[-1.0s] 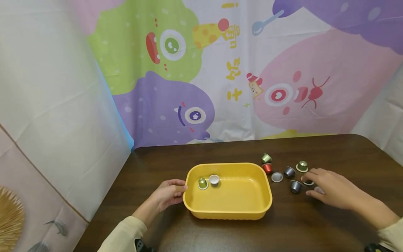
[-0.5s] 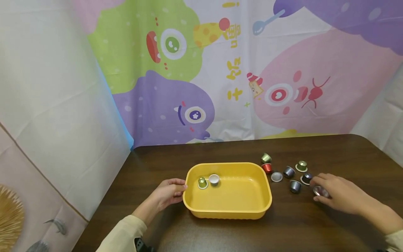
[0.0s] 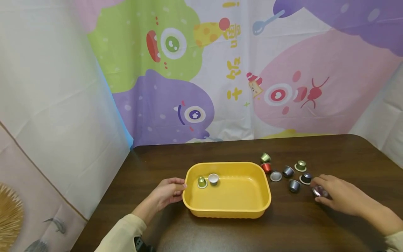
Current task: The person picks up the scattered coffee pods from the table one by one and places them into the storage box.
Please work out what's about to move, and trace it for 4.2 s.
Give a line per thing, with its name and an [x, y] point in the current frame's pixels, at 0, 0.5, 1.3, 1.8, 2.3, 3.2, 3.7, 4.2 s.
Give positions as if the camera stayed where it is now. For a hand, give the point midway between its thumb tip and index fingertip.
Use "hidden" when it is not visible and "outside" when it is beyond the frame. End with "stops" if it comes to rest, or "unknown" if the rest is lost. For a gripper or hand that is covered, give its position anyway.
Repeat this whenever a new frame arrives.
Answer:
silver coffee pod: [319, 191] [319, 192] [308, 185] [301, 183] [294, 180] [283, 170] [277, 167] [270, 164]
right hand: [305, 192] [305, 191] [295, 184] [289, 180] [283, 178] [272, 170] [267, 168] [259, 166]

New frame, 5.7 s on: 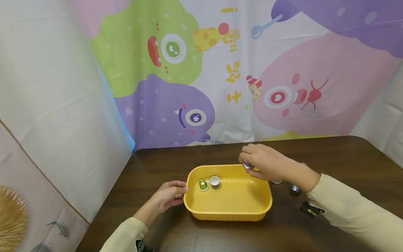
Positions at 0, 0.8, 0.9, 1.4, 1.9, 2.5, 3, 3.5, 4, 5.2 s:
silver coffee pod: [248, 165] [233, 162] [231, 163] [226, 167] [221, 173] [207, 182] [201, 189] stops
right hand: [241, 165] [227, 163] [225, 164] [220, 168] [217, 173] [204, 182] [198, 188] [197, 191] [197, 191] [202, 186]

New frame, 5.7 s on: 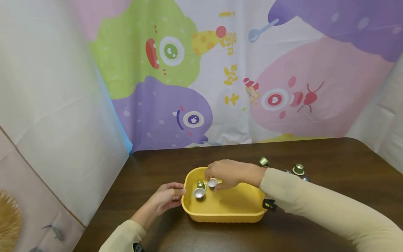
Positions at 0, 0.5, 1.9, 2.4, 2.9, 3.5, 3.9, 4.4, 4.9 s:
right hand: [210, 184] [223, 177] [269, 173] [277, 179] [278, 184] [281, 188] [280, 188] [278, 187] [277, 183]

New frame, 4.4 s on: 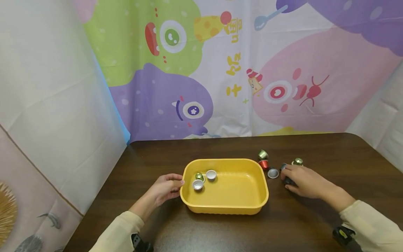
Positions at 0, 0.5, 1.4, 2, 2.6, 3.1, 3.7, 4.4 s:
dark gray coffee pod: [289, 181] [288, 179] [285, 175] [279, 173] [273, 169] [262, 167] [254, 168] [244, 169]
right hand: [277, 181] [277, 177] [274, 174] [269, 172] [263, 169] [253, 167] [246, 168] [237, 169]

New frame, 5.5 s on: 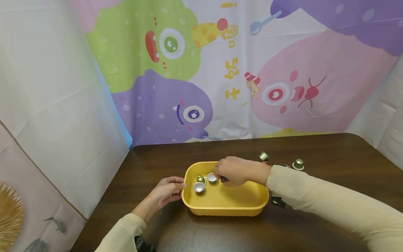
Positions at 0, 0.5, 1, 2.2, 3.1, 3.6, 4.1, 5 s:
dark gray coffee pod: [224, 179] [214, 185] [210, 188] [206, 188] [210, 189] stops
right hand: [220, 178] [212, 184] [208, 187] [205, 188] [208, 184] [217, 178] [229, 173] [247, 166]

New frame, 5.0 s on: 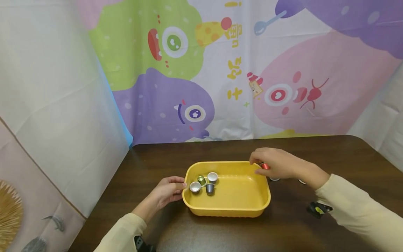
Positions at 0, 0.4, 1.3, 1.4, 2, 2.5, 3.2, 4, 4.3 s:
right hand: [249, 167] [259, 165] [288, 168] [291, 170] [297, 173] [295, 175] stops

